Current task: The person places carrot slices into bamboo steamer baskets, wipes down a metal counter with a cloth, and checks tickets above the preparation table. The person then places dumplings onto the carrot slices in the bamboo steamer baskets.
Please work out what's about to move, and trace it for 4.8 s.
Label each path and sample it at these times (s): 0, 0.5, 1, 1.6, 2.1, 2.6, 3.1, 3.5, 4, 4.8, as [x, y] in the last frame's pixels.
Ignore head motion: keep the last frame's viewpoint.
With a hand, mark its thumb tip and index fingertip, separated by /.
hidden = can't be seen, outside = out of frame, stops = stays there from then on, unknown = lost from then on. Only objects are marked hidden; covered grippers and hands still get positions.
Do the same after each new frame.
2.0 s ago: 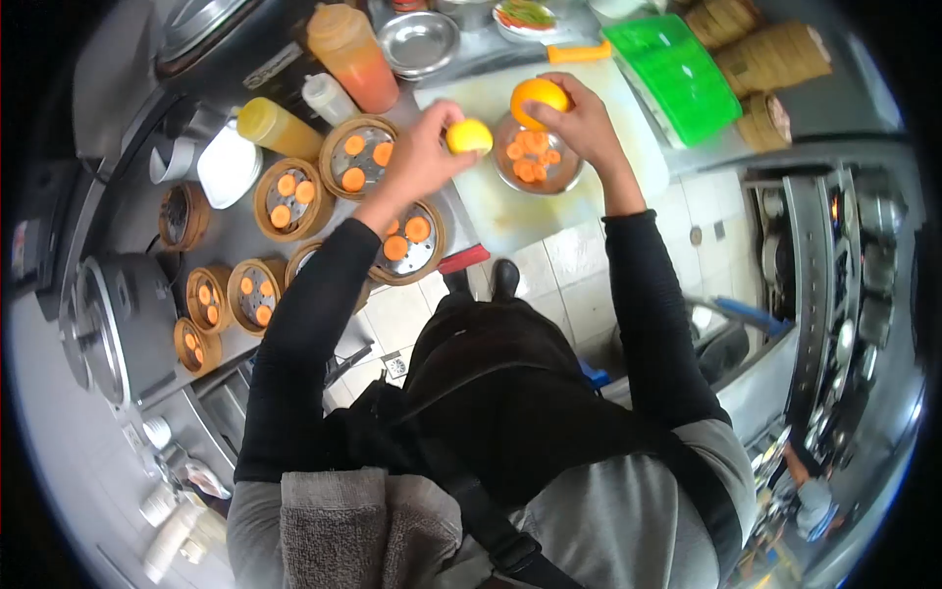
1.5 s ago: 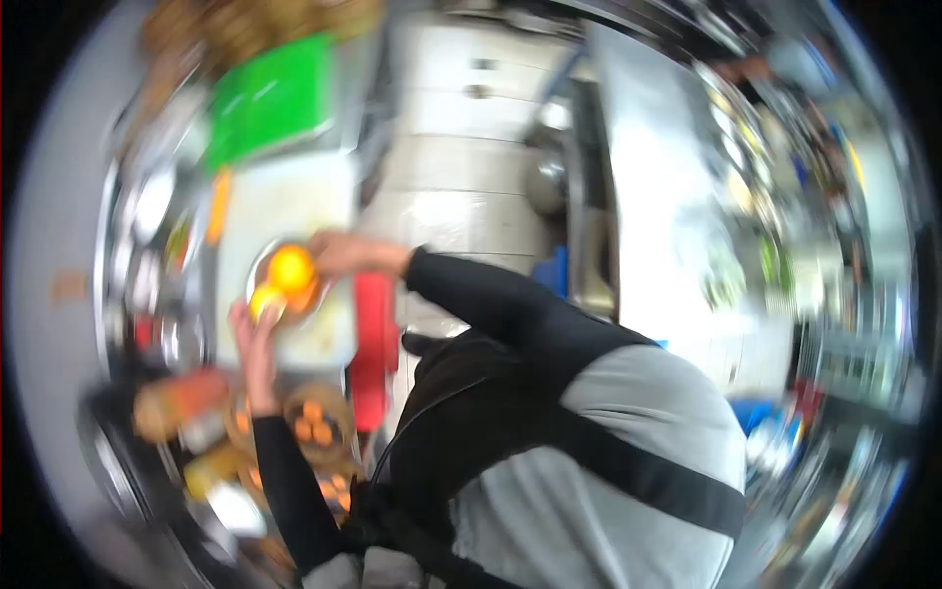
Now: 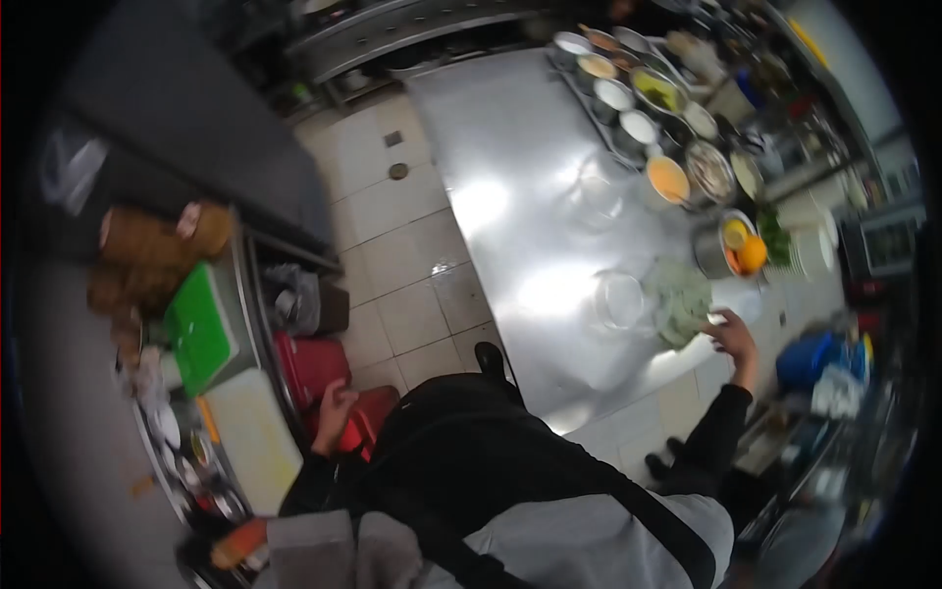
pale green cloth: [677, 287] [721, 333] [562, 208] [497, 124] [486, 92] [484, 88] [497, 90] [402, 32] [377, 44] [525, 173]
pale green cloth: [680, 320] [738, 351] [493, 244] [473, 166] [476, 146] [481, 128] [497, 138] [549, 103] [490, 149] [542, 294]
left hand: [354, 397]/[345, 382] [325, 353]/[326, 344] [340, 233]/[346, 226] [452, 101]/[472, 85] [474, 71]/[482, 70] [545, 61]/[539, 68] [471, 72]/[480, 74] [407, 12]/[420, 22] [388, 23]/[393, 27] [559, 164]/[585, 156]
right hand: [705, 328]/[712, 315] [759, 348]/[768, 338] [577, 200]/[634, 192] [476, 151]/[532, 130] [488, 142]/[520, 133] [492, 119]/[530, 111] [480, 132]/[506, 119] [545, 91]/[566, 98] [475, 139]/[497, 130] [585, 308]/[605, 319]

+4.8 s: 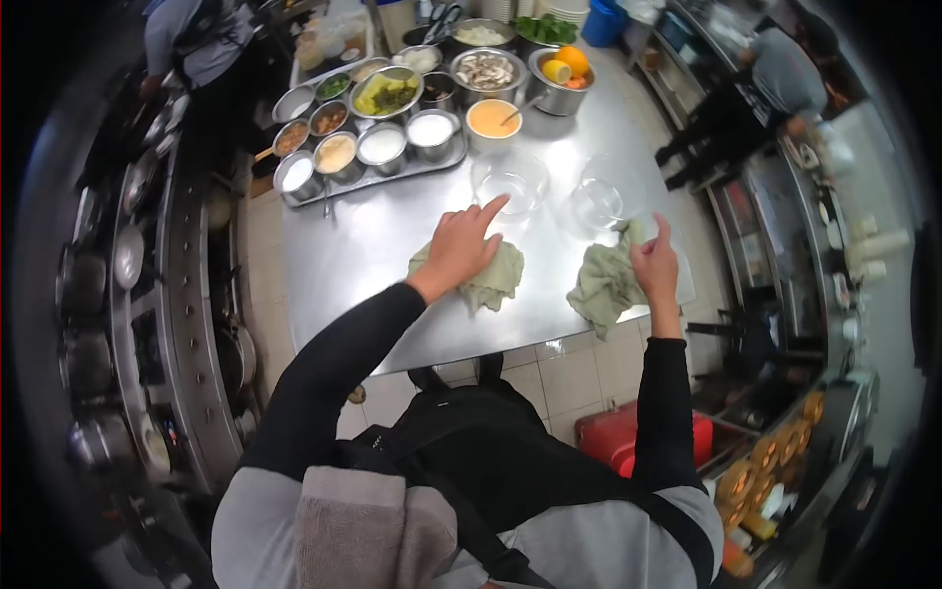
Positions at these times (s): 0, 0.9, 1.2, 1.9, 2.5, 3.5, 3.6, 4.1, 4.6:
pale green cloth: [483, 275] [457, 274] stops
metal spoon: [328, 205] [328, 205] [328, 205] [344, 217] [297, 380] [301, 420] [302, 418] [288, 405] [283, 294]
blue cloth: hidden hidden hidden [346, 350] [331, 417] [305, 387] [301, 389] [288, 379] [299, 379]
left hand: [503, 239]/[501, 208] [291, 419]/[280, 410] [259, 377]/[258, 371] [322, 369]/[322, 365] [313, 442]/[322, 436] [273, 394]/[280, 389] [280, 395]/[289, 395] [260, 395]/[271, 392] [272, 409]/[274, 408]
right hand: [636, 249]/[645, 233] [487, 138]/[494, 139] [322, 201]/[328, 210] [340, 233]/[345, 240] [317, 389]/[326, 401] [311, 427]/[331, 435] [310, 424]/[331, 433] [297, 412]/[317, 424] [297, 335]/[314, 335]

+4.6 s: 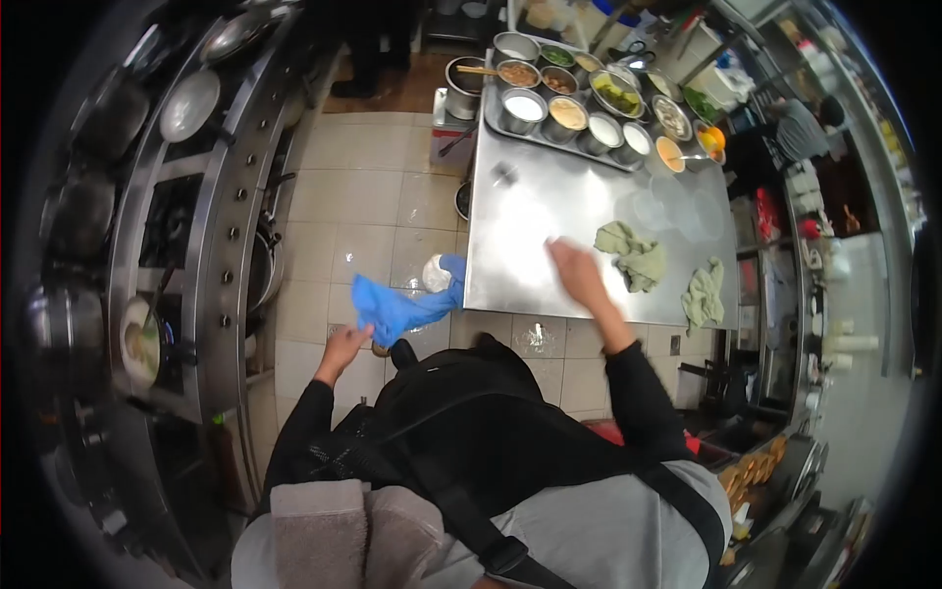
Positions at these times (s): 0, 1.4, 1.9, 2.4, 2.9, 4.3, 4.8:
blue cloth: [400, 306] [448, 291] stops
left hand: [369, 332]/[357, 332] [371, 422]/[378, 428] [352, 402]/[355, 403] [252, 400]/[256, 395] [323, 439]/[326, 437] [292, 385]/[294, 383] [297, 393]/[299, 392]
right hand: [550, 250]/[551, 256] [539, 169]/[540, 163] [539, 143]/[548, 155] [168, 260]/[169, 254] [152, 301]/[159, 304] [51, 190]/[50, 190] unknown

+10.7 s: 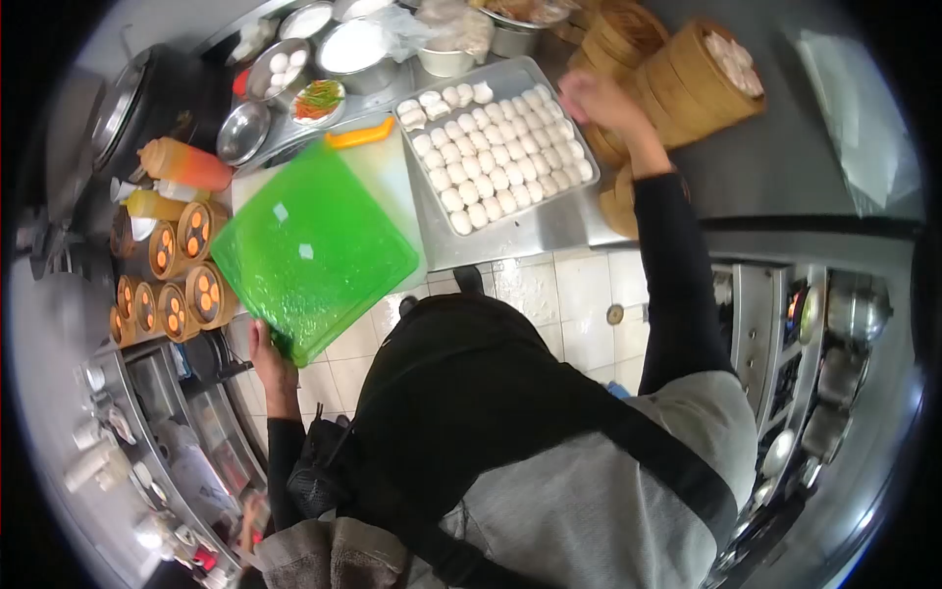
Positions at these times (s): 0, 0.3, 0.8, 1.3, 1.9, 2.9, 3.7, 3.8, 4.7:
small bunch of white dumplings: [468, 94] [468, 94] [457, 80] [441, 202] [422, 195] [206, 297] stops
small bunch of white dumplings: [434, 105] [434, 105] [434, 105] [434, 105] [434, 105] [434, 105] [383, 158] [384, 159] [251, 197]
left hand: [260, 316]/[265, 308] [278, 322]/[279, 313] [293, 315]/[293, 302] [437, 190]/[428, 195] [392, 179]/[414, 173] [189, 260]/[184, 252] [365, 139]/[391, 142] [369, 146]/[394, 146] [168, 222]/[177, 216]
right hand: [562, 93]/[559, 96] [464, 98]/[461, 80] [457, 92]/[457, 69] [437, 227]/[428, 195] [390, 209]/[396, 193] [456, 143]/[455, 139] [364, 150]/[380, 139] [362, 151]/[377, 146] [359, 176]/[361, 168]

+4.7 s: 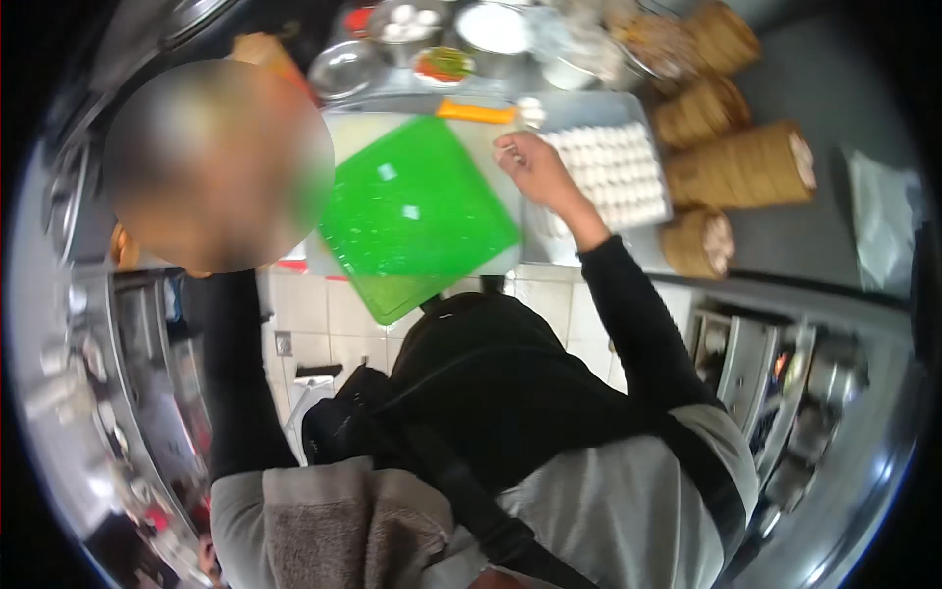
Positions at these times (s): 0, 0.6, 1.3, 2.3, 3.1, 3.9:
small bunch of white dumplings: [349, 137] [264, 145] [264, 145] [264, 145] [264, 145] hidden
small bunch of white dumplings: [530, 110] [547, 104] [460, 168] [270, 161] hidden hidden
bamboo steamer basket of pink dumplings: [701, 243] [701, 243] [701, 243] [711, 244] [692, 323] [721, 427]
left hand: [238, 134]/[248, 132] [425, 134]/[426, 124] [450, 150]/[458, 154] [337, 195]/[326, 169] [628, 344]/[642, 328] [722, 343]/[717, 336]
right hand: [505, 154]/[504, 147] [540, 111]/[549, 98] [443, 158]/[452, 148] [698, 217]/[707, 220] [710, 391]/[719, 383] [734, 443]/[737, 444]

